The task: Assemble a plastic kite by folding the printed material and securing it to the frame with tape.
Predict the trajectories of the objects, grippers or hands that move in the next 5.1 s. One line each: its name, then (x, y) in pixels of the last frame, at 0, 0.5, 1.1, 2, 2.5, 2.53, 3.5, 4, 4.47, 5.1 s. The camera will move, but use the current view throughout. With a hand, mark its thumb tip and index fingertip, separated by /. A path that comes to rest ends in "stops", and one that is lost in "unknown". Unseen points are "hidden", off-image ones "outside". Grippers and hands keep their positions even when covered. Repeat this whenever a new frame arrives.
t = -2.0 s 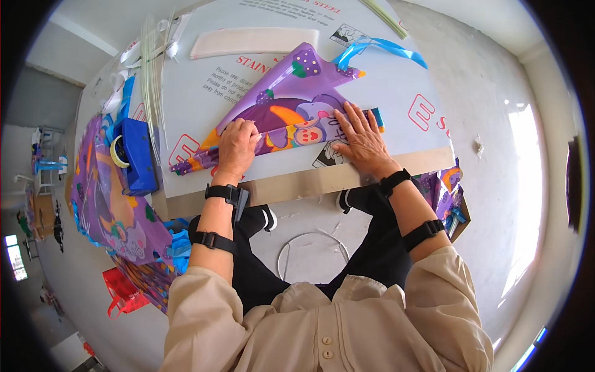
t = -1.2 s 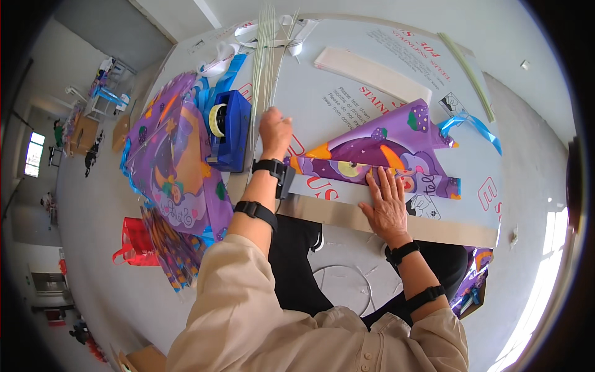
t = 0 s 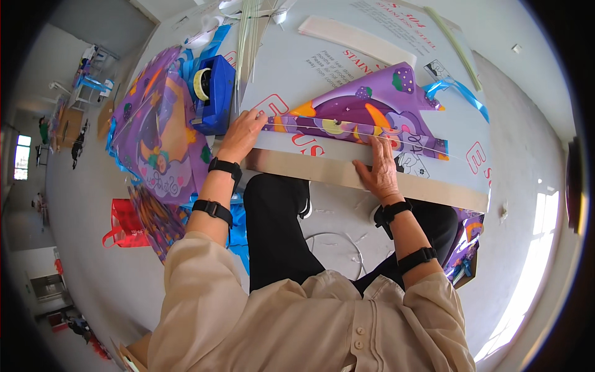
purple printed plastic kite with blue tails: (367, 116) (367, 113) (364, 114) (359, 116) (361, 111) (359, 112) (376, 112) (374, 111) (380, 112) (385, 158)
thin white kite rod: (353, 132) (361, 131) (363, 135) (351, 130) (357, 129) (355, 129) (366, 136) stops
small piece of clear tape: hidden hidden hidden (203, 121) (249, 122) (253, 123) (349, 134) (352, 132) hidden hidden
left hand: (255, 125)/(262, 120) (260, 124)/(260, 120) (267, 126)/(267, 123) (196, 121)/(193, 123) (211, 137)/(212, 137) (215, 141)/(215, 141) (345, 130)/(344, 127) (343, 127)/(334, 118) (324, 118)/(322, 105) (328, 143)/(334, 125)
right hand: (358, 162)/(369, 135) (357, 158)/(371, 130) (361, 157)/(366, 132) (361, 156)/(367, 131) (359, 157)/(366, 131) (359, 157)/(366, 131) (354, 157)/(364, 133) (353, 158)/(364, 134) (353, 157)/(362, 134) (354, 166)/(355, 156)

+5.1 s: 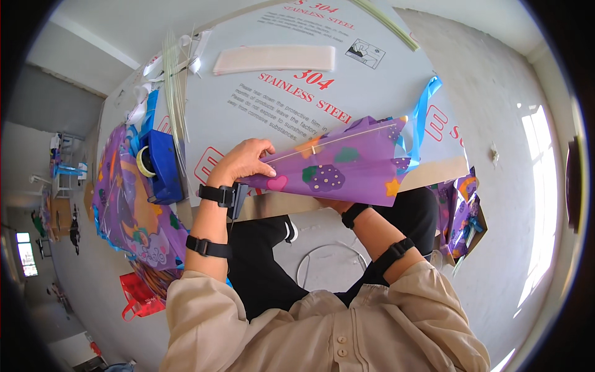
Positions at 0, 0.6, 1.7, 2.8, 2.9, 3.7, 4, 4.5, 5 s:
purple printed plastic kite with blue tails: (335, 166) (298, 116) (291, 116) (281, 122) (281, 122) (298, 134) (301, 133) (307, 129) (315, 130)
left hand: (270, 175)/(271, 155) (239, 124)/(231, 123) (244, 120)/(231, 118) (234, 154)/(228, 149) (234, 154)/(228, 149) (219, 169)/(220, 163) (215, 169)/(218, 164) (314, 170)/(316, 138) (315, 169)/(313, 134)
right hand: (309, 184)/(306, 174) (303, 178)/(299, 154) (307, 176)/(300, 155) (267, 84)/(254, 74) (266, 82)/(255, 75) (329, 127)/(323, 122) (333, 135)/(328, 129) (358, 127)/(356, 117) (384, 108)/(387, 93)

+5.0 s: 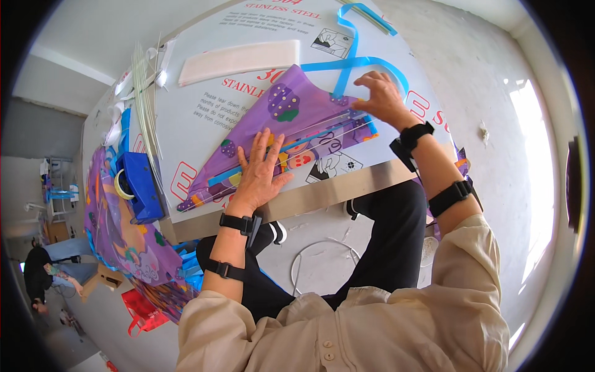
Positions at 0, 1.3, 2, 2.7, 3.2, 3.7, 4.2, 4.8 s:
purple printed plastic kite with blue tails: (284, 132) (286, 130) (274, 135) (268, 143) (284, 133) (284, 132) (271, 128) (283, 132)
left hand: (289, 173)/(282, 137) (274, 144)/(272, 137) (292, 146)/(284, 145) (236, 174)/(209, 162) (280, 118)/(270, 100) (350, 91)/(342, 83) (342, 80)/(334, 68) (255, 125)/(244, 111)
right hand: (357, 100)/(360, 83) (360, 86)/(359, 84) (403, 74)/(396, 59) (312, 147)/(310, 121) (303, 155)/(310, 127) (310, 156)/(309, 143) (332, 120)/(335, 100) (334, 120)/(335, 97)

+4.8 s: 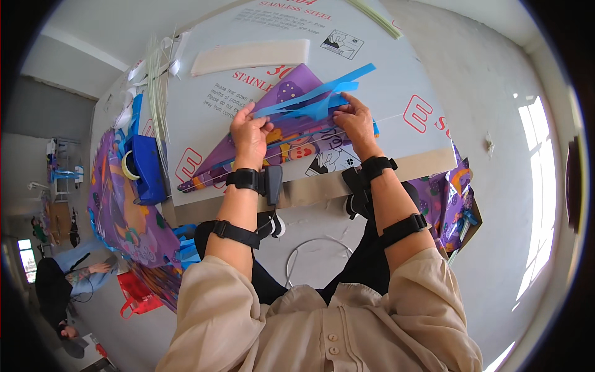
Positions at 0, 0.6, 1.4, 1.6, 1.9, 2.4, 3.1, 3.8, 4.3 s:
left hand: (261, 117)/(252, 104) (249, 116)/(240, 99) (304, 125)/(295, 116) (310, 131)/(300, 119) (308, 131)/(299, 124) (296, 137)/(293, 131) (231, 162)/(223, 161) (231, 160)/(222, 161) (243, 182)/(239, 181)
right hand: (337, 118)/(340, 96) (339, 117)/(339, 99) (340, 117)/(346, 104) (338, 117)/(343, 98) (338, 113)/(345, 98) (336, 102)/(348, 102) (339, 101)/(351, 104) (232, 148)/(234, 148) (235, 156)/(235, 152)

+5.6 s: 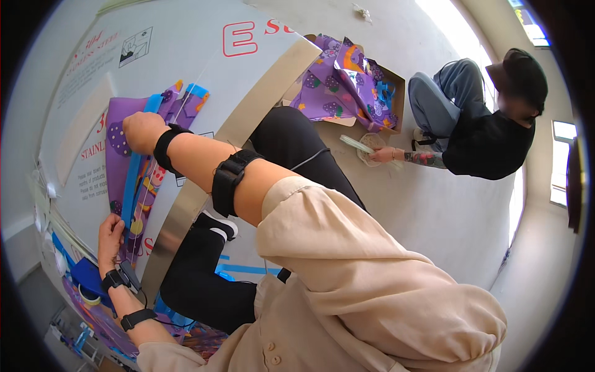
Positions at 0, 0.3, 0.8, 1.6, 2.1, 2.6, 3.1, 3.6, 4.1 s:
purple printed plastic kite with blue tails: (135, 167) (134, 167) (136, 161) (136, 170) (135, 172) (136, 171) (128, 164) (129, 156) (131, 152)
left hand: (121, 221)/(120, 227) (119, 220)/(118, 227) (121, 209)/(116, 222) (144, 213)/(126, 202) (161, 216)/(126, 205) (167, 201)/(131, 192) (138, 223)/(129, 211) (118, 212)/(117, 216) (140, 209)/(118, 199)
right hand: (133, 141)/(131, 137) (135, 138)/(133, 138) (153, 113)/(151, 115) (179, 161)/(150, 140) (179, 134)/(155, 133) (177, 135)/(154, 133) (162, 110)/(161, 107) (138, 148)/(129, 139) (152, 161)/(132, 143)

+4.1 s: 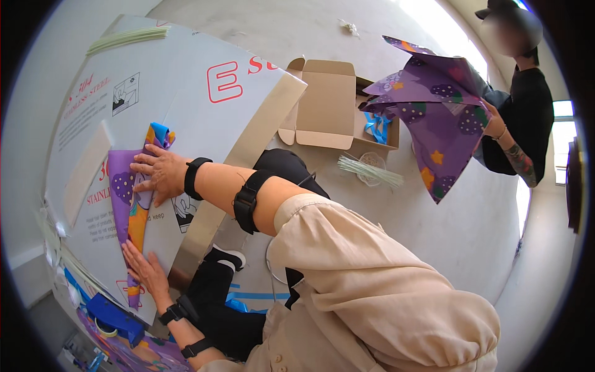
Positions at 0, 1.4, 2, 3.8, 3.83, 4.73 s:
purple printed plastic kite with blue tails: (135, 197) (143, 215) (133, 214) (131, 265) (129, 265) (120, 260)
left hand: (149, 250)/(126, 241) (135, 260)/(128, 260) (127, 245)/(127, 240) (158, 273)/(161, 275) stops
right hand: (156, 206)/(135, 190) (157, 151)/(149, 145) (143, 159)/(141, 159) (100, 171)/(93, 158) (98, 172)/(93, 159) (96, 126)/(99, 130)

